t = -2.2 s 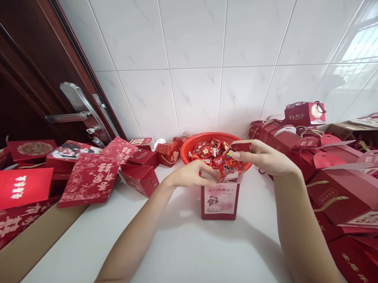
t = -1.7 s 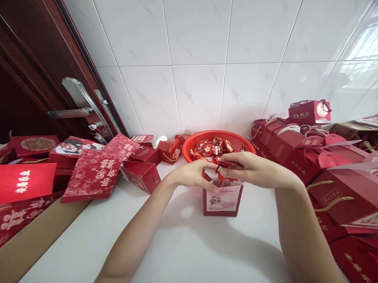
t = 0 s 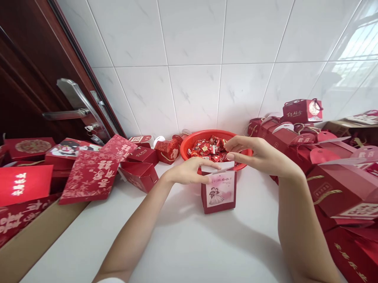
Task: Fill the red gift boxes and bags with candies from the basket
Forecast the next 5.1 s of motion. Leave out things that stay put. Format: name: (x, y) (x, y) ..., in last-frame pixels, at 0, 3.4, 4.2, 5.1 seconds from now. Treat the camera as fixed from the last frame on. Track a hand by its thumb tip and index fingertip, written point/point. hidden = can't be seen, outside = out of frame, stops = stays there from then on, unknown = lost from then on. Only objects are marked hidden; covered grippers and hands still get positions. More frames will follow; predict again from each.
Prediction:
red floral gift box: (90, 176) (90, 181) (214, 193) (208, 196)
left hand: (216, 182)/(225, 171) (110, 163)/(104, 155) (194, 178)/(193, 178) (206, 173)/(206, 172)
right hand: (227, 156)/(223, 153) (207, 241)/(198, 243) (225, 219)/(238, 182) (221, 198)/(223, 202)

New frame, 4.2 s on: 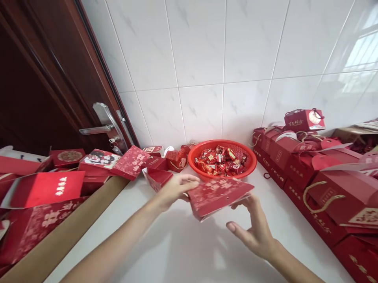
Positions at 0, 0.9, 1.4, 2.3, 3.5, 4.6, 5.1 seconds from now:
left hand: (201, 183)/(200, 184) (212, 179)/(213, 179) (216, 165)/(214, 170) (216, 183)/(219, 181) (219, 178)/(219, 175) (206, 159)/(209, 150) (209, 163)/(212, 156)
right hand: (230, 220)/(240, 186) (227, 203)/(229, 208) (232, 158)/(231, 160) (227, 181)/(222, 180) (223, 177)/(218, 174) (234, 158)/(234, 151) (234, 150)/(235, 143)

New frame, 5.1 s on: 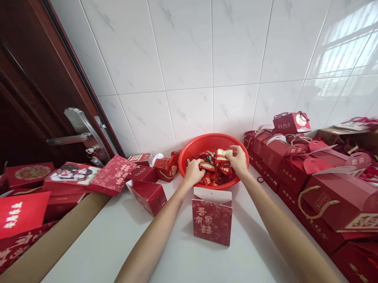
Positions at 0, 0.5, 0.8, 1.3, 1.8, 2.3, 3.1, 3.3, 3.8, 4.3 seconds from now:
left hand: (202, 170)/(205, 162) (197, 166)/(200, 158) (208, 170)/(204, 163) (212, 159)/(209, 156) (210, 156)/(209, 154) (202, 160)/(206, 160) (204, 161)/(203, 162) (210, 171)/(210, 171) (213, 180)/(210, 179) (209, 179)/(215, 172)
right hand: (227, 155)/(228, 147) (217, 164)/(212, 165) (216, 170)/(212, 168) (215, 167)/(210, 158) (217, 161)/(217, 162) (223, 157)/(223, 156) stops

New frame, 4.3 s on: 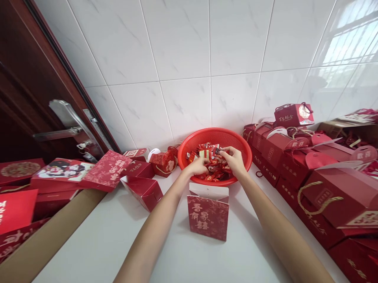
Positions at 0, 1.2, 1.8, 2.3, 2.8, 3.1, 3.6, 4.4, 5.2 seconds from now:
handful of red wrapped candies: hidden (217, 152) (226, 150) (226, 153) (224, 152) (224, 151) (217, 165) (227, 173) (210, 186)
small bunch of red wrapped candies: hidden hidden hidden hidden (209, 156) (199, 151) (201, 156) hidden hidden
left hand: (207, 174)/(212, 167) (212, 160)/(209, 146) (205, 169)/(211, 165) (210, 173)/(215, 171) (215, 158)/(214, 155) (208, 152)/(208, 149) (209, 159)/(210, 151) (203, 193)/(211, 187) (202, 201)/(210, 193)
right hand: (219, 152)/(220, 151) (215, 152)/(219, 152) (223, 147)/(227, 148) (222, 148)/(226, 146) (224, 147)/(225, 145) (224, 142)/(222, 141) (211, 165)/(209, 160) (223, 166)/(224, 168) (205, 182)/(204, 182)

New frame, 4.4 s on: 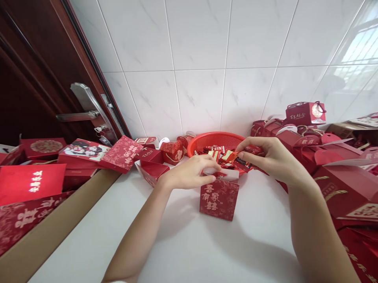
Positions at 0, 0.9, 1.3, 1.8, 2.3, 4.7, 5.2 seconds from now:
red floral gift box: (219, 197) (221, 197) (221, 196) (221, 195) (220, 195) outside hidden
handful of red wrapped candies: (241, 160) (223, 171) (224, 177) hidden hidden hidden hidden
left hand: (215, 177)/(222, 174) (214, 184)/(220, 179) (215, 185)/(221, 175) (212, 183)/(222, 169) (215, 187)/(210, 182) outside (180, 209)/(186, 215)
right hand: (238, 153)/(237, 156) (218, 167)/(217, 168) (223, 163)/(213, 164) (233, 177)/(228, 170) (230, 176)/(236, 180) outside unknown

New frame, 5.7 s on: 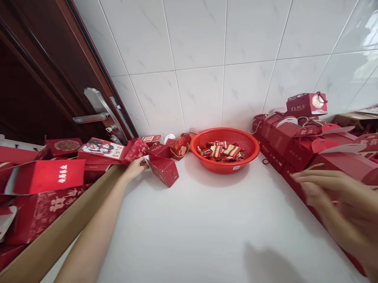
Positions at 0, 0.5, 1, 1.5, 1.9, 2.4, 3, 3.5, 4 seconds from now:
red floral gift box: (136, 150) (185, 174) (211, 195) (215, 186) (214, 187) (212, 191) stops
red and gold wrapped candies: hidden hidden hidden hidden hidden hidden (232, 143) (229, 146) (230, 155)
left hand: (154, 165)/(153, 160) (176, 156)/(175, 158) (211, 169)/(212, 174) (214, 171)/(222, 166) (216, 173)/(222, 166) (214, 150)/(216, 151) (223, 167)/(224, 159) (222, 168)/(223, 165) (220, 149)/(216, 147)
right hand: (307, 192)/(301, 185) (223, 174)/(219, 174) (216, 173)/(216, 173) (222, 177)/(220, 165) (229, 141)/(231, 143) (229, 159)/(226, 148) (231, 143)/(233, 135) (227, 154)/(229, 155) (227, 167)/(230, 164)

